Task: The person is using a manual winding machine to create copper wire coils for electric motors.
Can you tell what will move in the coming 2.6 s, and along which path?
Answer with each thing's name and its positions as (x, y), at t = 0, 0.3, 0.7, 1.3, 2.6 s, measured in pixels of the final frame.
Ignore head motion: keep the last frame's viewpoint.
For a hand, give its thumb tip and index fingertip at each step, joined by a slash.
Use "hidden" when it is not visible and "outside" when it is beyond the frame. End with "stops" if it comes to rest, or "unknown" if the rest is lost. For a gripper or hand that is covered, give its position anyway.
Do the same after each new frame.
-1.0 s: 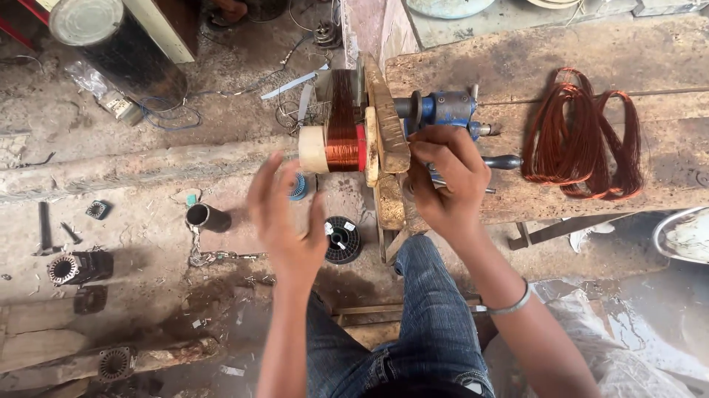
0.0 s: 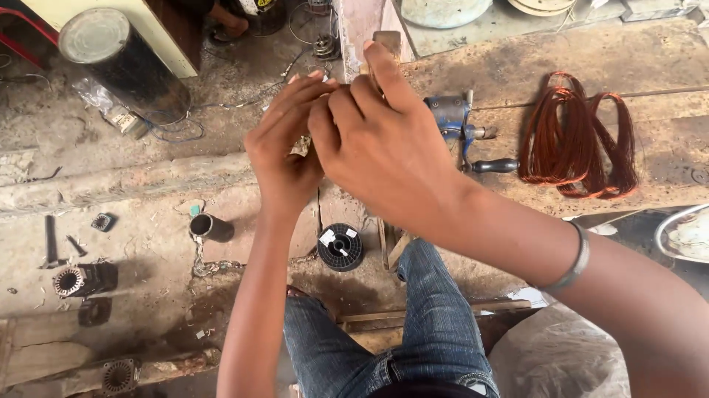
left hand: (328, 116)/(336, 92) (325, 117)/(331, 94) (311, 117)/(325, 114) (310, 127)/(319, 111) (337, 197)/(336, 204)
right hand: (347, 133)/(337, 102) (341, 132)/(338, 111) (338, 129)/(357, 121) (345, 126)/(347, 125) (509, 312)/(482, 307)

